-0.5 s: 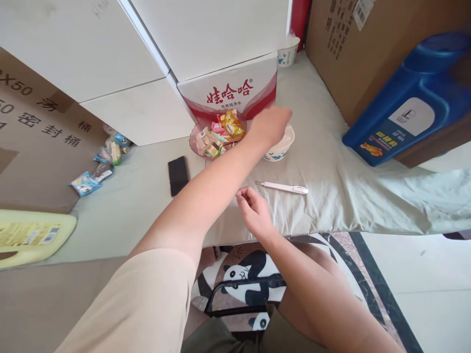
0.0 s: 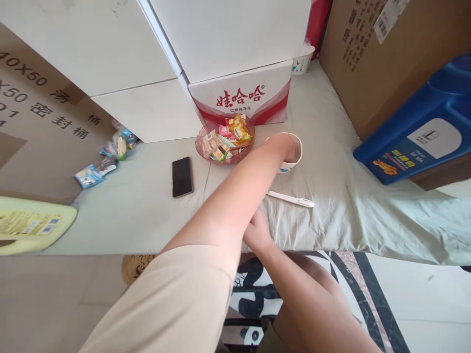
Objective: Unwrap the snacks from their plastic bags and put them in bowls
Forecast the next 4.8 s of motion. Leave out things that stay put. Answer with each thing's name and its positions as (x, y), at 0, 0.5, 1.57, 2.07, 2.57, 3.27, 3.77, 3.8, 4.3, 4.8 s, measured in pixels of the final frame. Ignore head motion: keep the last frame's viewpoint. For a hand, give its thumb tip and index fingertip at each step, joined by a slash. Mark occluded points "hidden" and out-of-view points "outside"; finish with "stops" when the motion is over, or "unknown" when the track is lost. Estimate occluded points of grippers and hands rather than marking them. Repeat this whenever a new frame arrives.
blue and clear snack packet: (88, 177) (88, 177) (91, 187) (131, 224) (159, 212) (210, 191) (211, 201) (212, 201) (217, 226) (217, 198)
brown and white snack packet: (107, 167) (107, 167) hidden (142, 198) (162, 202) stops
white utility knife: (290, 199) (290, 199) (290, 199) (290, 199) (290, 199) (280, 198) (247, 200) (246, 202) (239, 204) (251, 192)
right hand: (233, 213)/(237, 219) (222, 217)/(224, 215) (102, 196)/(95, 179) (145, 229)/(132, 216) unknown

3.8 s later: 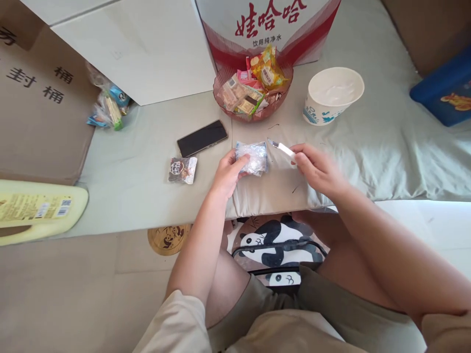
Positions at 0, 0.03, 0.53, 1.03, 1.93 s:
blue and clear snack packet: (252, 158) (252, 158) (268, 182) (257, 153) (236, 150)
white utility knife: (291, 154) (291, 156) (287, 158) (299, 142) (303, 152)
left hand: (253, 155)/(246, 152) (253, 156)/(245, 151) (273, 172)/(269, 160) (263, 160)/(246, 139) (246, 158)/(236, 150)
right hand: (292, 157)/(287, 156) (289, 159)/(285, 157) (273, 173)/(282, 168) (298, 149)/(287, 147) (298, 156)/(293, 149)

